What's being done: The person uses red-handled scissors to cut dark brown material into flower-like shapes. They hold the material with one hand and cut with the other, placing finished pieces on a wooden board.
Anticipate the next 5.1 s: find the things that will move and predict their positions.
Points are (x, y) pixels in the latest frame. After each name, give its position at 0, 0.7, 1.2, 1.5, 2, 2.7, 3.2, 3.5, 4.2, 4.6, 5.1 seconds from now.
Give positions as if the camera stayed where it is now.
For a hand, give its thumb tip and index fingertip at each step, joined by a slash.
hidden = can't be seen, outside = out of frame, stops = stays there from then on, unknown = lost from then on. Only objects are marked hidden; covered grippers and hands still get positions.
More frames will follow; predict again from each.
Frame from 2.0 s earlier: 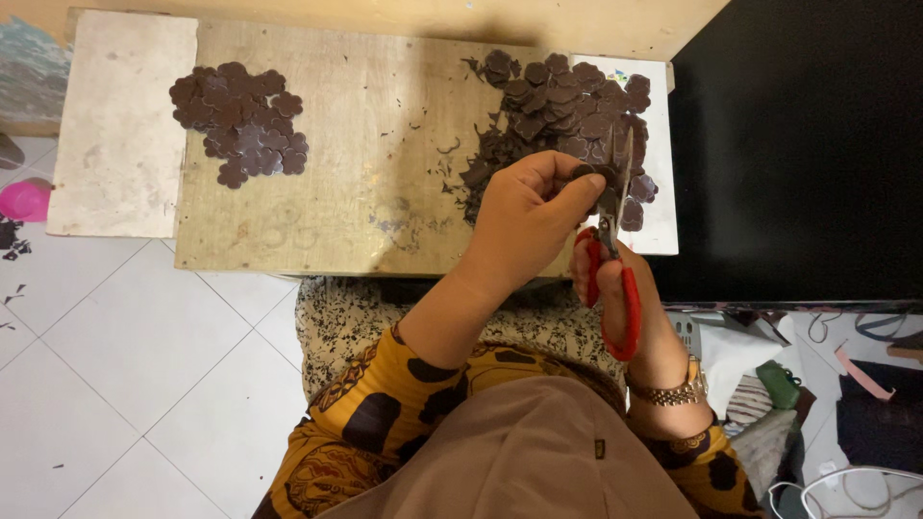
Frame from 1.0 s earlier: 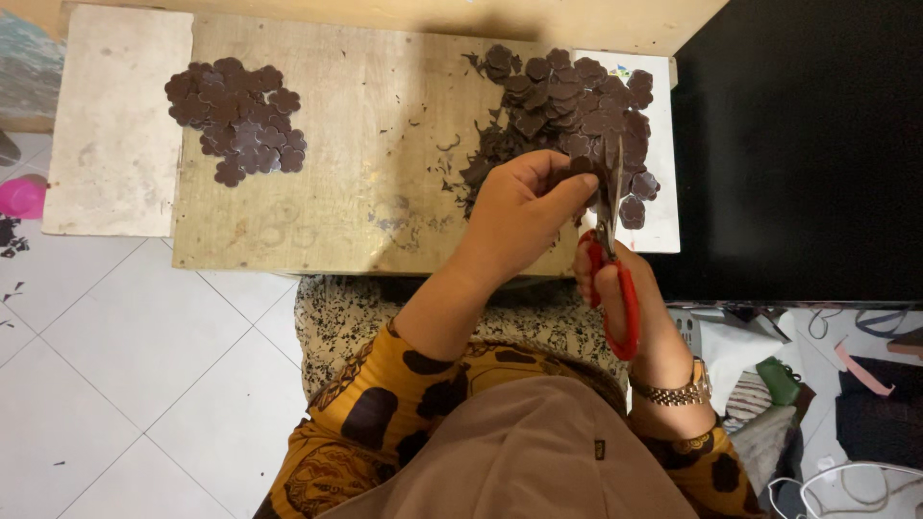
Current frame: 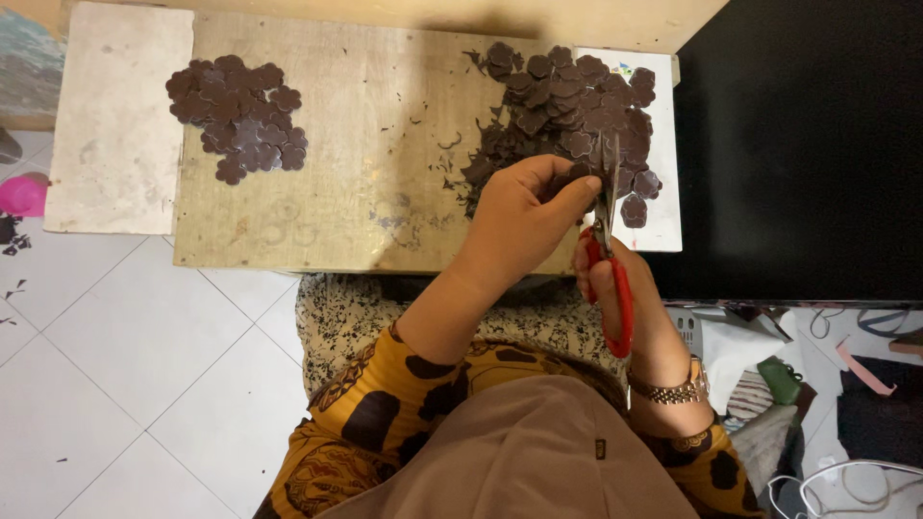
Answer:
red-handled scissors: (604, 242) (600, 241) (599, 242) (596, 246) (594, 248) (594, 247) (597, 248) (597, 249) (601, 249) (598, 250) (574, 230)
dark brown flower-shaped piece: (584, 176) (574, 177) (570, 174) (569, 180) (563, 178) (568, 176) (571, 177) (575, 172) (579, 172) (577, 173) (538, 180)
left hand: (591, 184)/(589, 190) (584, 182)/(579, 194) (580, 185)/(574, 187) (577, 194)/(572, 197) (573, 189)/(570, 187) (580, 188)/(577, 190) (583, 187)/(581, 194) (580, 186)/(577, 186) (582, 186)/(580, 186) (581, 190)/(578, 193) (544, 185)/(547, 184)
right hand: (595, 263)/(576, 268) (601, 268)/(574, 274) (592, 256)/(578, 275) (597, 274)/(575, 281) (589, 262)/(576, 282) (578, 267)/(572, 274) (587, 262)/(571, 276) (597, 275)/(573, 281) (605, 276)/(579, 282) (598, 279)/(574, 280) (550, 260)/(588, 250)

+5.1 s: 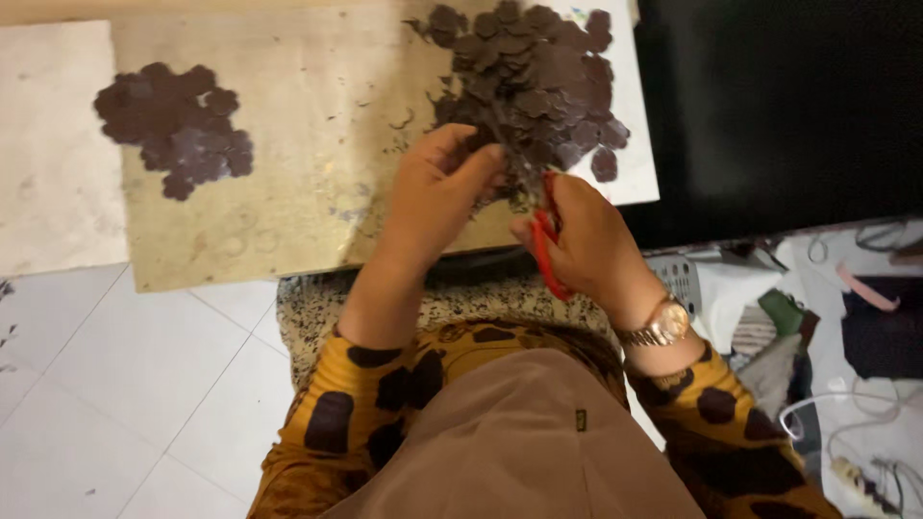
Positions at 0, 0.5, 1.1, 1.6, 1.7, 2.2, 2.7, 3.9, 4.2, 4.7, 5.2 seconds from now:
red-handled scissors: (534, 195) (533, 176) (554, 219) (564, 213) (566, 213) (562, 212) (560, 218) (560, 225) (575, 226) (589, 217) (598, 210)
dark brown flower-shaped piece: (487, 147) (470, 134) (528, 138) (544, 137) (542, 137) (541, 138) (538, 146) (535, 153) (557, 153) (567, 146) (582, 141)
left hand: (494, 152)/(498, 150) (475, 144)/(479, 143) (528, 156)/(528, 150) (543, 154)/(539, 139) (542, 154)/(538, 139) (540, 153)/(537, 131) (537, 163)/(531, 149) (532, 169)/(523, 148) (553, 170)/(543, 160) (564, 162)/(558, 140) (584, 152)/(576, 146)
right hand: (512, 230)/(551, 213) (506, 212)/(567, 181) (565, 236)/(525, 242) (574, 236)/(539, 239) (572, 235)/(543, 240) (572, 238)/(549, 247) (578, 251)/(526, 244) (583, 267)/(534, 258) (598, 263)/(533, 242) (619, 265)/(553, 260) (622, 258)/(559, 241)

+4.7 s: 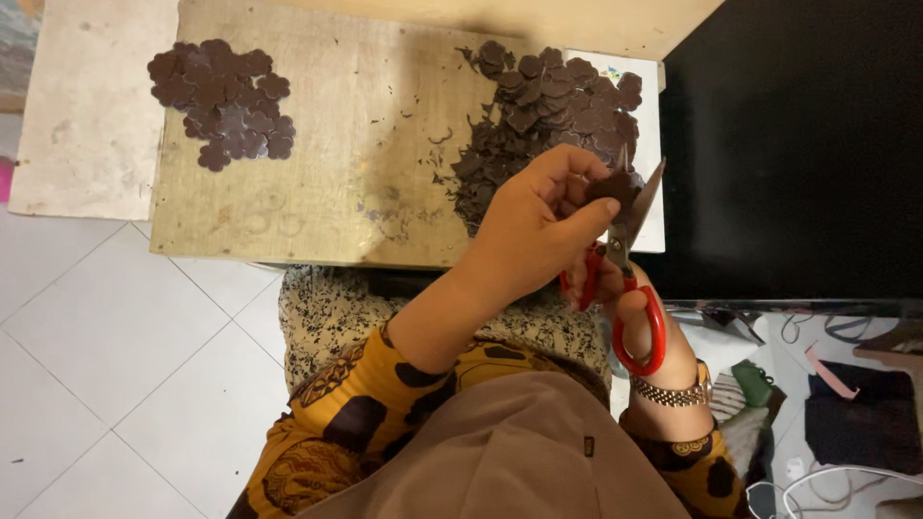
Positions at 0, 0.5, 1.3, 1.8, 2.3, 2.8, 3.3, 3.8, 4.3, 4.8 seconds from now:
dark brown flower-shaped piece: (613, 193) (627, 191) (627, 197) (622, 212) (623, 221) (622, 215) (615, 212) (597, 206) (578, 200) (575, 217)
left hand: (608, 207)/(605, 186) (628, 201)/(620, 194) (627, 214)/(617, 196) (624, 218)/(613, 211) (621, 222)/(614, 216) (624, 217)/(618, 214) (617, 210)/(607, 207) (601, 206)/(595, 200) (579, 213)/(603, 188) (570, 212)/(580, 207)
right hand: (650, 307)/(576, 294) (649, 301)/(581, 278) (643, 306)/(584, 273) (648, 303)/(579, 267) (653, 312)/(591, 304) (652, 298)/(582, 268) (623, 281)/(589, 278) (624, 271)/(586, 287) (619, 264)/(590, 280) (613, 283)/(570, 284)

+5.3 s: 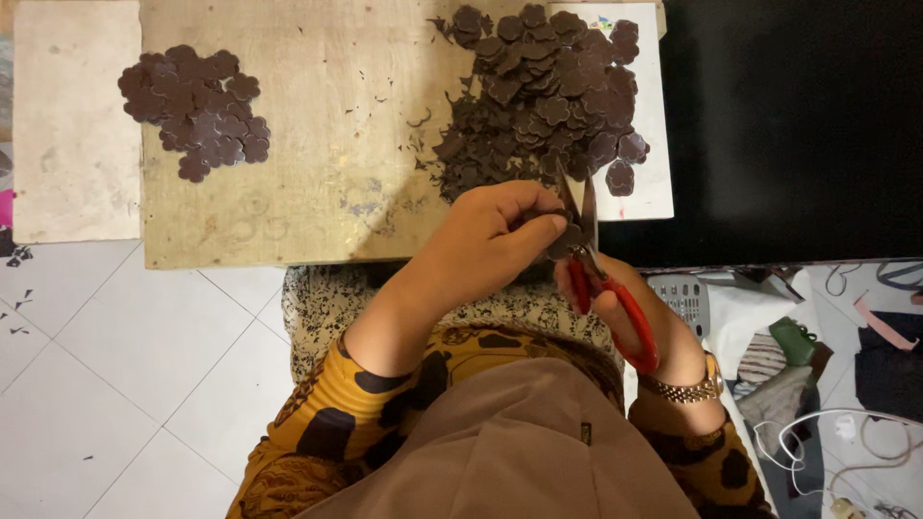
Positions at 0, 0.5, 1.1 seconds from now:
red-handled scissors: (591, 262) (586, 270) (604, 234)
dark brown flower-shaped piece: (562, 235) (553, 236) (546, 215)
left hand: (558, 223)/(557, 228) (554, 228)/(549, 233) (539, 211)/(542, 214)
right hand: (613, 302)/(559, 289) (596, 305)/(580, 301) (605, 258)/(576, 268)

